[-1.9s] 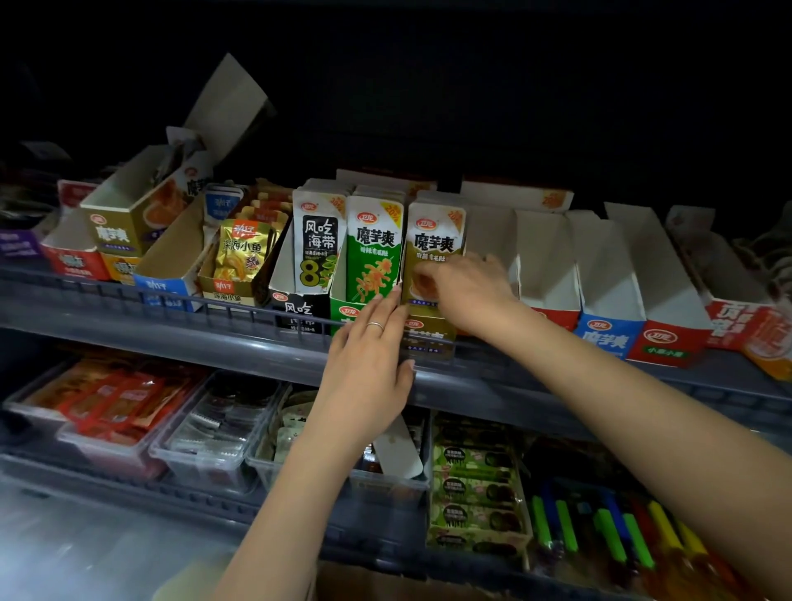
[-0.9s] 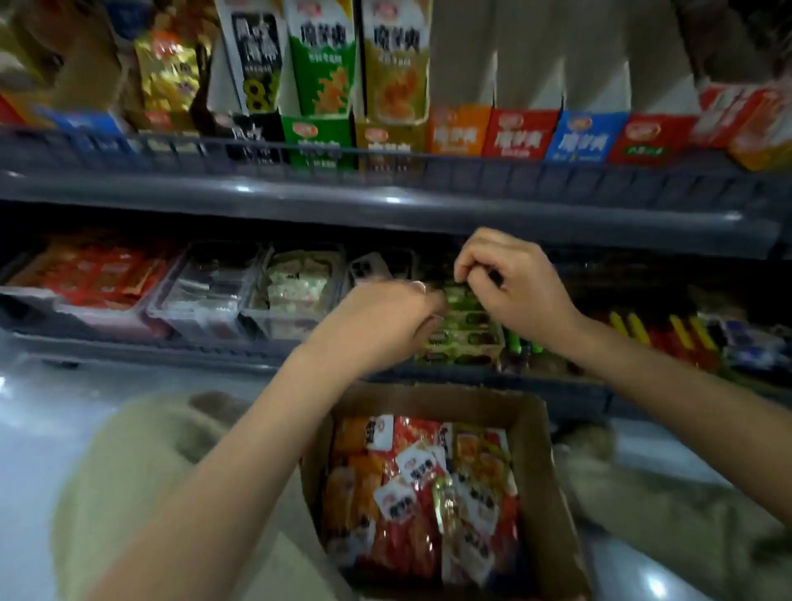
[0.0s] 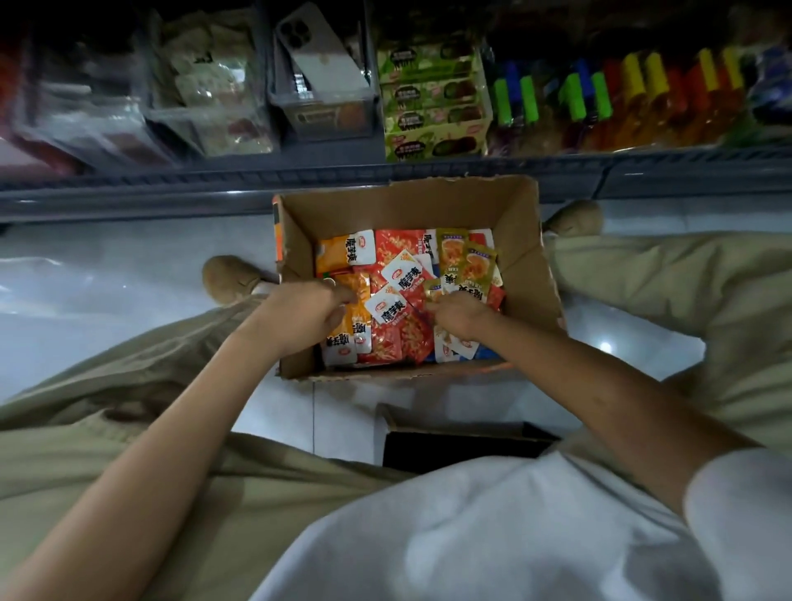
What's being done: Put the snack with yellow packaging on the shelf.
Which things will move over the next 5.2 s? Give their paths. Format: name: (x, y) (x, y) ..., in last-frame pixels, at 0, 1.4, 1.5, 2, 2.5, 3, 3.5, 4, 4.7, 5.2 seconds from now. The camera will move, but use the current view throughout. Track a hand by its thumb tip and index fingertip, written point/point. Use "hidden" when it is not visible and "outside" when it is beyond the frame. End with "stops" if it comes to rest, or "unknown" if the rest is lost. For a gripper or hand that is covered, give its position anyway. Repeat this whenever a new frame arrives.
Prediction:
yellow konjac snack packets: (434, 300) (371, 270) (369, 270) (357, 261) (358, 238) (344, 222) outside hidden outside outside
left hand: (345, 301)/(359, 290) (371, 300)/(379, 263) (368, 299)/(378, 265) (358, 293)/(366, 260) (379, 283)/(368, 242) (351, 255)/(352, 234) (330, 98)/outside unknown
right hand: (451, 316)/(422, 302) (494, 322)/(487, 314) (488, 319)/(479, 304) (446, 318)/(440, 330) (405, 250)/(384, 225) (424, 202)/(373, 176) outside unknown

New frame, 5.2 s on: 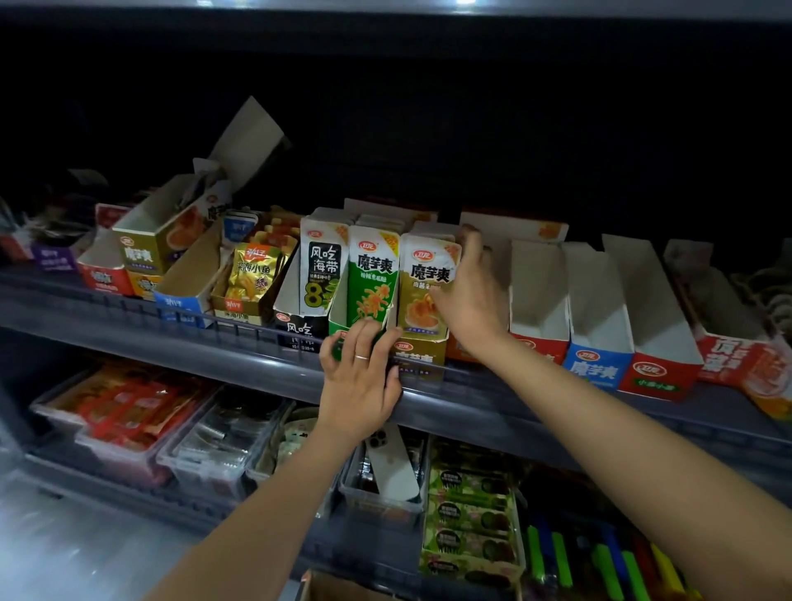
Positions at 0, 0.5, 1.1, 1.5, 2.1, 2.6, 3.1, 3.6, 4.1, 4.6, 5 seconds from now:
left hand: (391, 363)/(390, 328) (389, 367)/(391, 327) (389, 370)/(391, 325) (389, 372)/(393, 327) (387, 366)/(387, 332) (387, 357)/(381, 334) (373, 380)/(386, 329) outside outside outside outside
right hand: (433, 288)/(457, 233) (445, 296)/(435, 227) (428, 295)/(429, 225) (454, 317)/(442, 286) (417, 311)/(412, 265) (410, 314)/(403, 279) (425, 324)/(404, 304) outside outside outside outside

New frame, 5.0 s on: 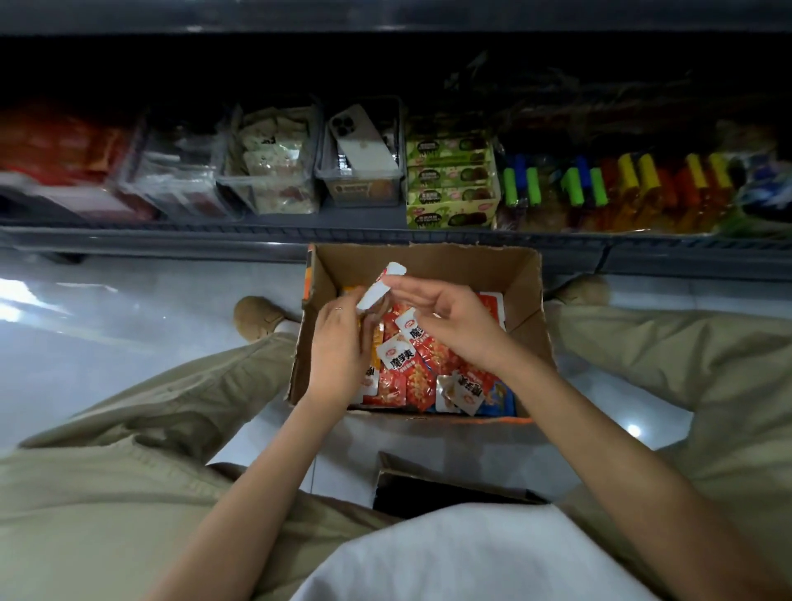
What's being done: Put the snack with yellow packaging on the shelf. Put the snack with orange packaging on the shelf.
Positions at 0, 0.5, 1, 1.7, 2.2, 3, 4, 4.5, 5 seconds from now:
yellow konjac snack packet: (375, 301) (369, 271) outside outside outside outside outside outside hidden
left hand: (371, 312)/(365, 287) (355, 274)/(338, 214) outside outside outside outside outside outside (336, 318)/(343, 312)
right hand: (413, 319)/(384, 275) (379, 275)/(373, 253) outside outside outside outside outside outside (466, 337)/(448, 331)

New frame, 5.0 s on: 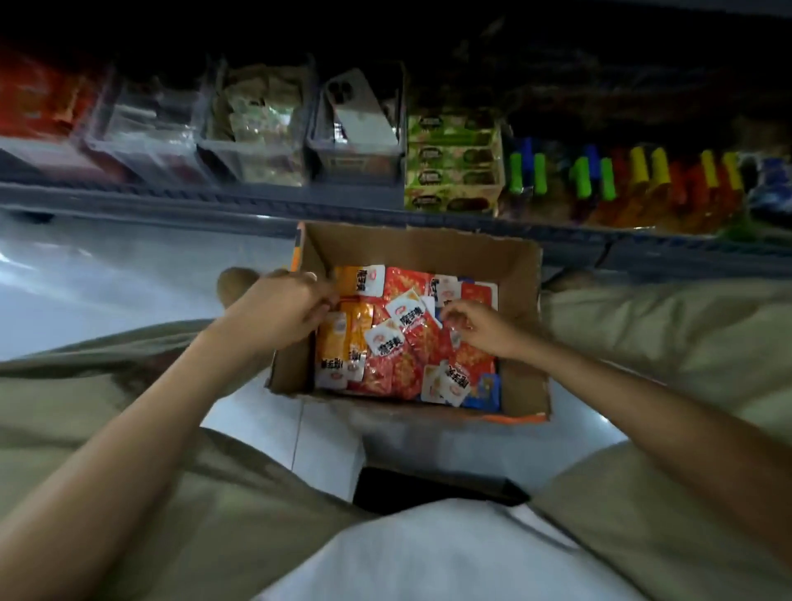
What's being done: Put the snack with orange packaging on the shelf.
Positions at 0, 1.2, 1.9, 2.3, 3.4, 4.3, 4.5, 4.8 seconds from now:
orange konjac snack packets: (358, 281) (319, 285) (273, 258) (276, 257) (366, 233) outside outside outside
left hand: (324, 305)/(331, 299) (306, 304)/(321, 290) (252, 280)/(269, 251) (250, 279)/(268, 249) (357, 261)/(356, 240) outside outside outside
right hand: (459, 329)/(440, 322) (387, 289)/(367, 276) (359, 348)/(345, 348) (327, 362)/(338, 358) (401, 239)/(389, 234) outside outside unknown

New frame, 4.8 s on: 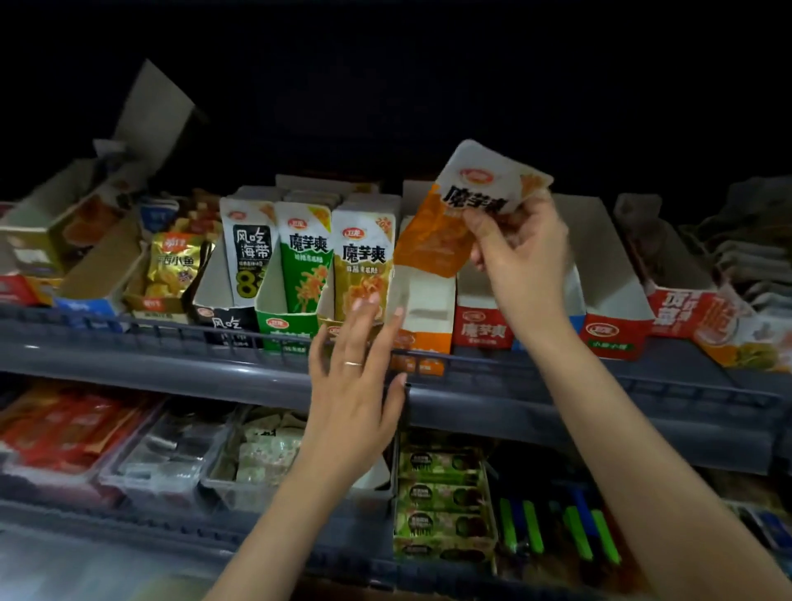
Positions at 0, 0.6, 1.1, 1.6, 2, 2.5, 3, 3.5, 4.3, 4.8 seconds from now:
orange konjac snack packets: (463, 211) (424, 254) (425, 263) (422, 267) (425, 261) (424, 268) (426, 262) (425, 261) (427, 254) (425, 251)
left hand: (399, 370)/(393, 308) (403, 368)/(405, 325) (404, 370)/(406, 323) (401, 375)/(407, 324) (401, 376)/(407, 323) (400, 377)/(407, 322) (400, 377)/(409, 322) (401, 378)/(408, 322) (401, 377)/(412, 327) (369, 377)/(377, 316)
right hand: (468, 209)/(485, 187) (432, 238)/(435, 225) (441, 222)/(443, 228) (432, 245)/(445, 236) (443, 233)/(451, 223) (448, 220)/(444, 233) (449, 219)/(446, 228) (448, 236)/(450, 210) (442, 268)/(425, 238) (424, 255)/(412, 249)

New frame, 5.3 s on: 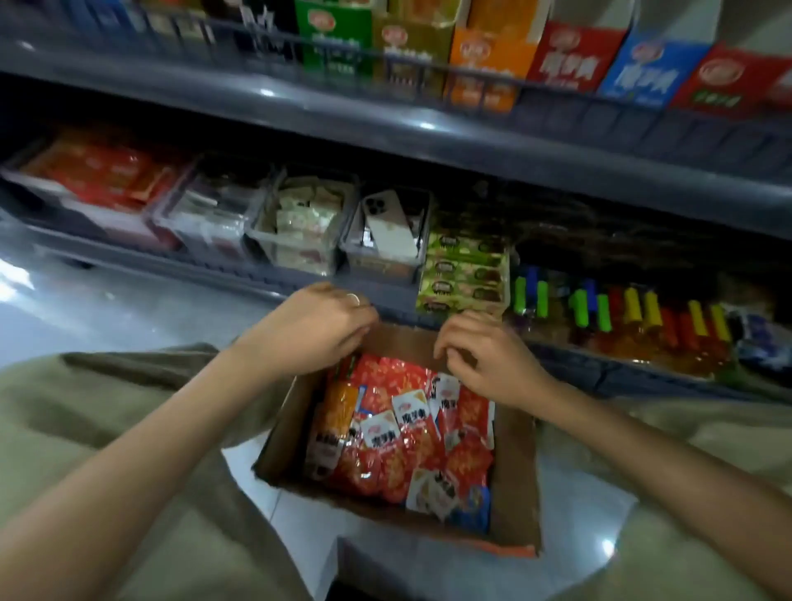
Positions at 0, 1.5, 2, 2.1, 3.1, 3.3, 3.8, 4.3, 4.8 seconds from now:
orange konjac snack packet: (333, 426) (326, 414) (373, 371) (386, 355) outside outside outside outside outside
left hand: (363, 329)/(360, 331) (280, 365)/(299, 359) (350, 372)/(367, 317) (373, 364)/(381, 314) (464, 57)/outside (477, 85)/(484, 2) (467, 85)/(478, 31) (462, 94)/(478, 34) (461, 94)/(478, 40)
right hand: (445, 348)/(440, 359) (314, 453)/(319, 448) (411, 356)/(396, 358) (419, 337)/(403, 338) outside outside outside outside outside

